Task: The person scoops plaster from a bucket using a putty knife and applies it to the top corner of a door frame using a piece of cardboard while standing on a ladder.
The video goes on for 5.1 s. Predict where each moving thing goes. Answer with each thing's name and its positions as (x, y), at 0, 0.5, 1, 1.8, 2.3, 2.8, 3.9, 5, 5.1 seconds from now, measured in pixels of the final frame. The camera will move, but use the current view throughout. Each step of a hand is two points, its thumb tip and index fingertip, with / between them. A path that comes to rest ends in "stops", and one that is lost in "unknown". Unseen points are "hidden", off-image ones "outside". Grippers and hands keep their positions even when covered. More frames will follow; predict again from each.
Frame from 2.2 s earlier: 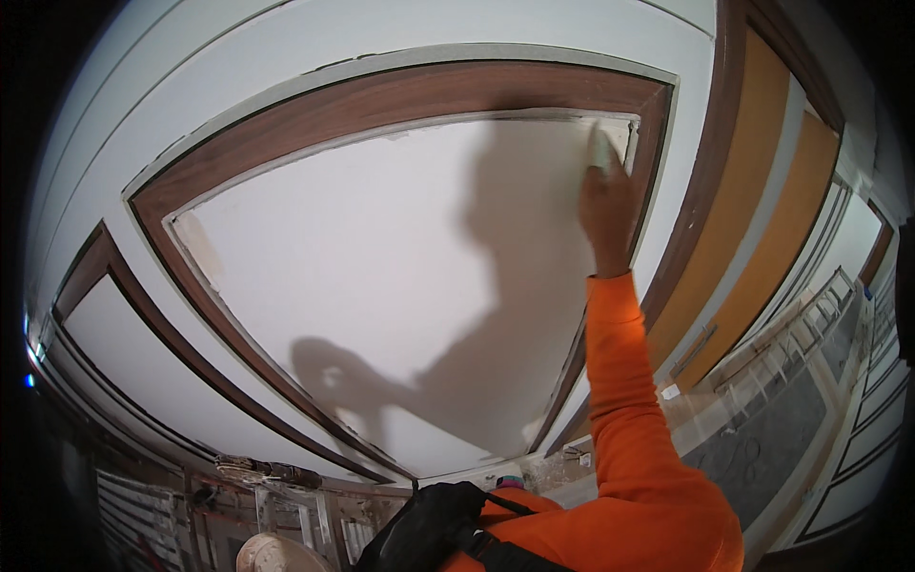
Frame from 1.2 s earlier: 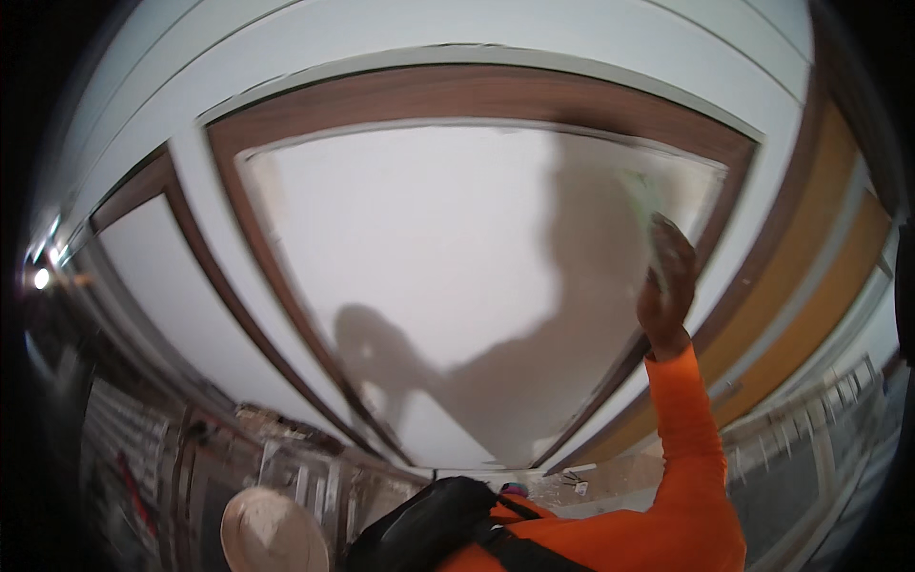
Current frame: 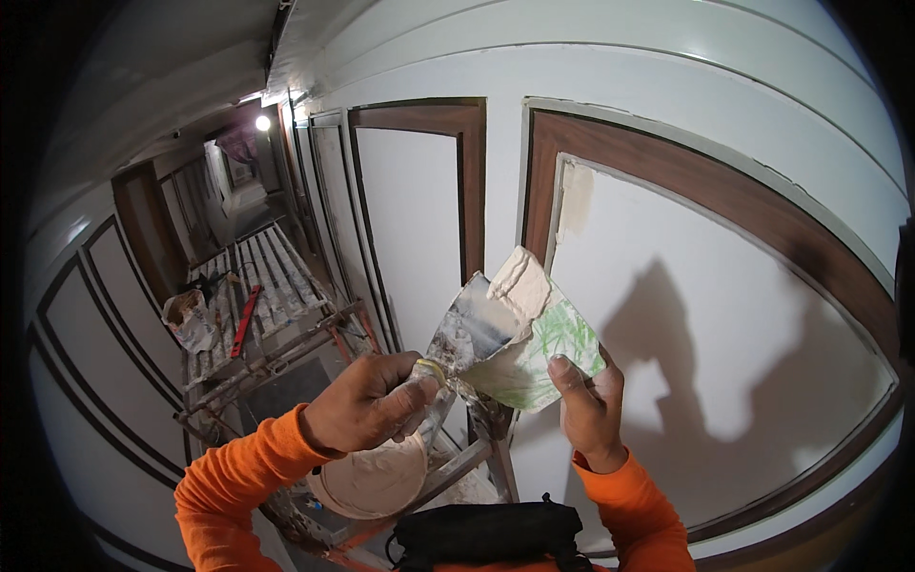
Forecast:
green and white cardboard piece: (540, 336) (547, 311) (529, 329) (529, 341) (521, 357) (492, 410) (551, 377) (463, 369) (472, 366)
metal putty knife: (457, 347) (433, 322) (449, 337) (453, 343) (414, 304) (435, 331) (429, 307) hidden hidden
left hand: (432, 382)/(424, 410) (406, 368)/(404, 389) (423, 378)/(412, 402) (430, 385)/(419, 409) (400, 351)/(401, 356) (408, 359)/(416, 305) (404, 339)/(402, 292) (442, 382)/(435, 338) (451, 390)/(439, 337)
right hand: (557, 362)/(547, 330) (586, 326)/(577, 295) (548, 350)/(537, 321) (546, 349)/(535, 321) (555, 358)/(546, 335) (537, 381)/(504, 360) (596, 366)/(562, 328) (514, 362)/(485, 333) (525, 359)/(497, 329)

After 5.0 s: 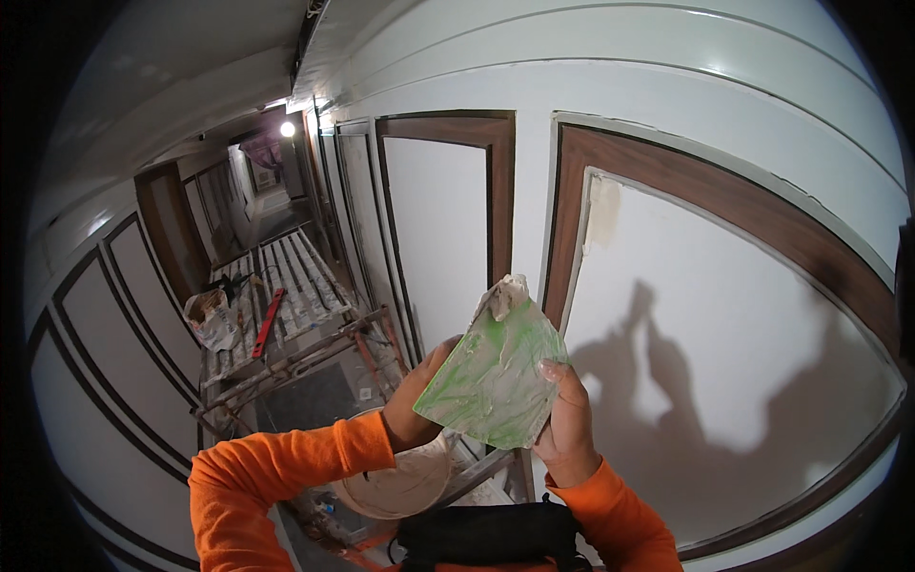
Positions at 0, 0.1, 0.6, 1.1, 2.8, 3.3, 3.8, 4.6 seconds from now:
green and white cardboard piece: (495, 372) (504, 369) (502, 375) (535, 399) (835, 327) (874, 409) (862, 390) (882, 408)
left hand: (473, 385)/(467, 343) (482, 392)/(472, 341) (470, 375)/(470, 320) (439, 359)/(475, 314) (377, 377)/(379, 341) (377, 376)/(379, 351) (371, 370)/(375, 346) (382, 386)/(390, 354)
right hand: (544, 365)/(516, 338) (555, 362)/(528, 334) (551, 369)/(525, 345) (572, 380)/(538, 358) (860, 313)/(865, 315) (862, 426)/(883, 407) (851, 402)/(875, 382) (873, 421)/(885, 410)

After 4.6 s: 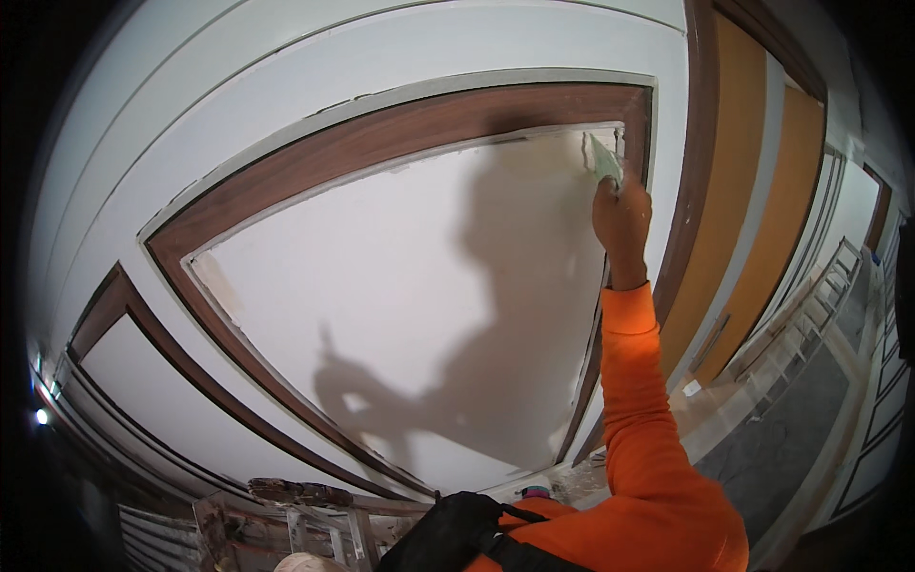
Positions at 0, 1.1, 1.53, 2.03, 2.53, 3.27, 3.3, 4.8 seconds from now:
green and white cardboard piece: (606, 164) (610, 201) (613, 174) (493, 201) (566, 179) (555, 166) (554, 166) (539, 170)
right hand: (607, 181)/(613, 162) (625, 191)/(626, 171) (620, 178)/(626, 157) (502, 211)/(502, 177) (569, 213)/(544, 191) (550, 202)/(514, 175) (553, 207)/(517, 179) (523, 198)/(545, 160)

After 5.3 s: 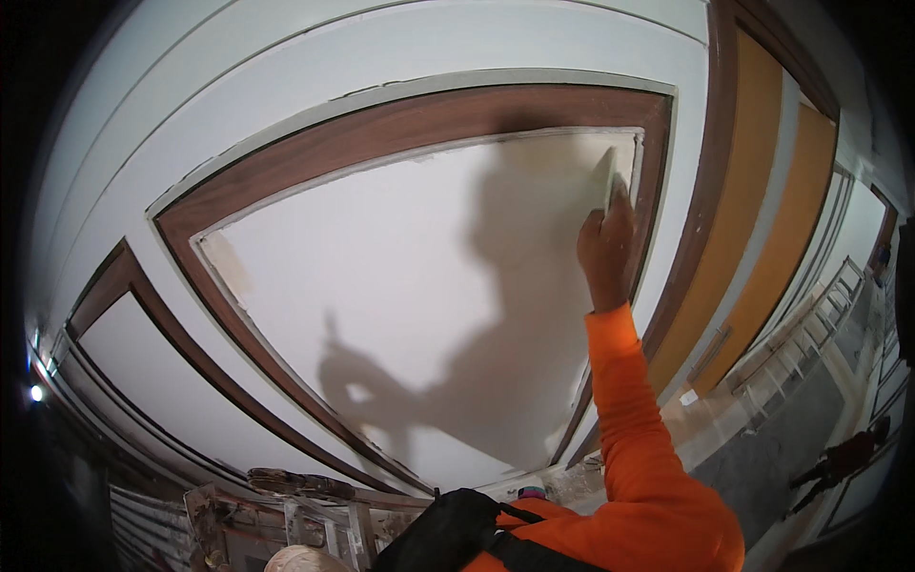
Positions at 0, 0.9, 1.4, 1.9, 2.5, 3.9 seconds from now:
green and white cardboard piece: (609, 183) (627, 164) (442, 203) (610, 180) (623, 224) (601, 258)
right hand: (590, 212)/(607, 179) (616, 187)/(630, 162) (465, 240)/(460, 192) (609, 193)/(616, 168) (631, 227)/(629, 210) (612, 245)/(609, 235)

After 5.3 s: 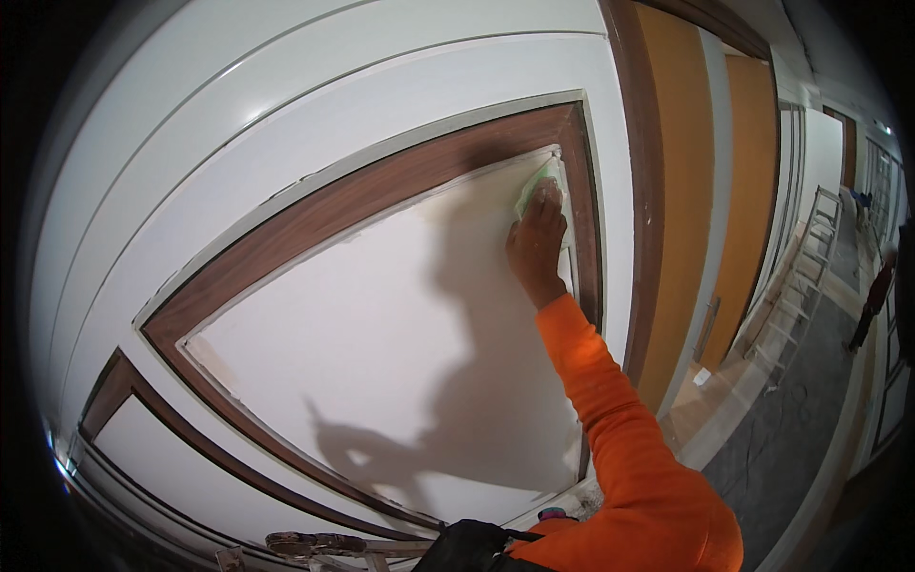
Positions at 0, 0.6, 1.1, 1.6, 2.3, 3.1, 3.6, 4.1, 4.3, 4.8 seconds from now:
green and white cardboard piece: (536, 190) (537, 213) (533, 202) (552, 186) (528, 195) (537, 196) (549, 188) (557, 188) (522, 192) (401, 329)
right hand: (524, 218)/(542, 185) (528, 231)/(546, 201) (519, 225)/(543, 194) (544, 213)/(560, 180) (524, 221)/(533, 181) (533, 222)/(542, 186) (543, 208)/(557, 174) (549, 217)/(555, 183) (517, 216)/(527, 181) (429, 321)/(414, 305)

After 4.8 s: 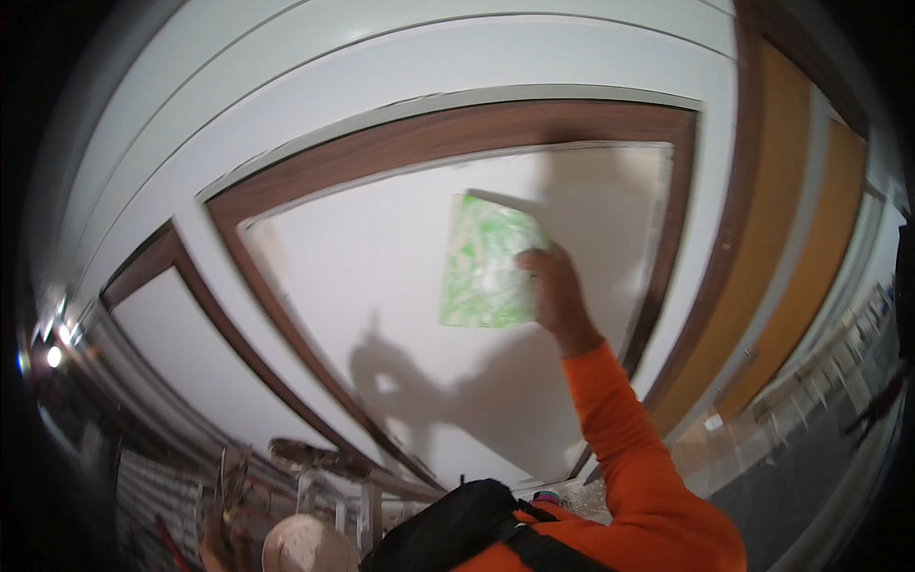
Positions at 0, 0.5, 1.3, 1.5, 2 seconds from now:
green and white cardboard piece: (489, 265) (405, 297) (285, 361) (320, 382) (328, 356)
metal putty knife: hidden (238, 457) (267, 428) (251, 417) (211, 417)
left hand: (241, 530)/(229, 506) (240, 506)/(261, 501) (301, 489)/(252, 437) (284, 478)/(236, 431) (242, 478)/(195, 432)
right hand: (519, 264)/(507, 246) (383, 286)/(352, 300) (276, 361)/(262, 375) (295, 383)/(282, 396) (333, 331)/(324, 330)

